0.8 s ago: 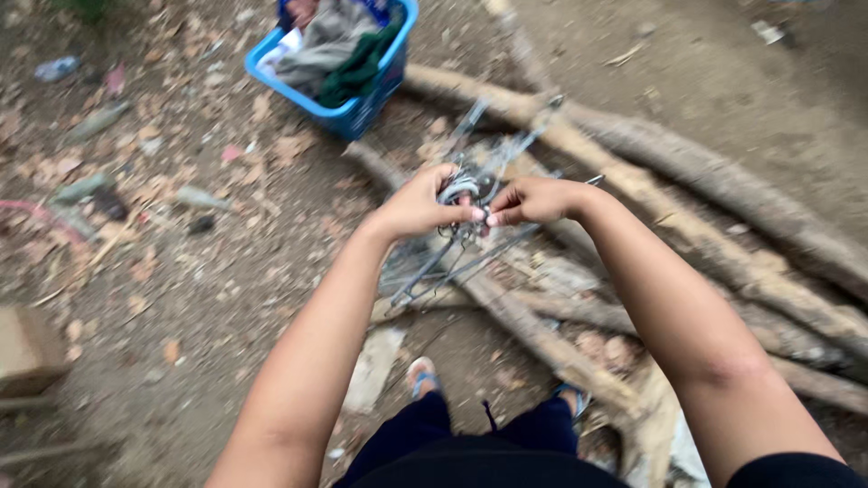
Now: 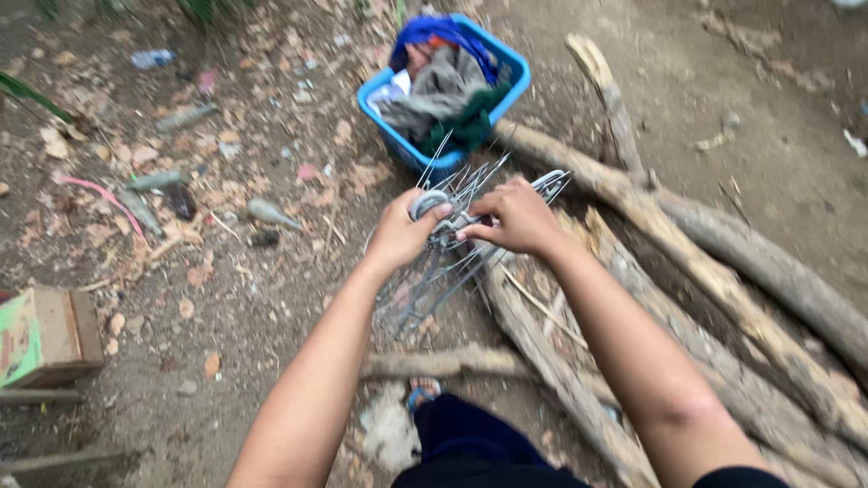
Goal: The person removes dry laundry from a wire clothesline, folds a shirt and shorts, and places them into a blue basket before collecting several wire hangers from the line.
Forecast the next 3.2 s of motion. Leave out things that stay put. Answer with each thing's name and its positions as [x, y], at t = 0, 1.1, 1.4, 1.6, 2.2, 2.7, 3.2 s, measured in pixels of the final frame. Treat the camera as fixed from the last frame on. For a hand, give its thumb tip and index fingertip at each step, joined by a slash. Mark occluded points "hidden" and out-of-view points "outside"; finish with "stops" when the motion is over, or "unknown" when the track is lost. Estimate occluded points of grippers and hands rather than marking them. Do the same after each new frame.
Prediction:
bunch of wire hangers: [458, 233] outside outside outside outside [441, 40] [438, 55]
left hand: [447, 210]/[437, 207] outside outside outside outside [430, 37]/[430, 46] [429, 23]/outside
right hand: [464, 240]/[475, 218] outside outside outside outside [431, 37]/[458, 39] [428, 51]/[460, 57]

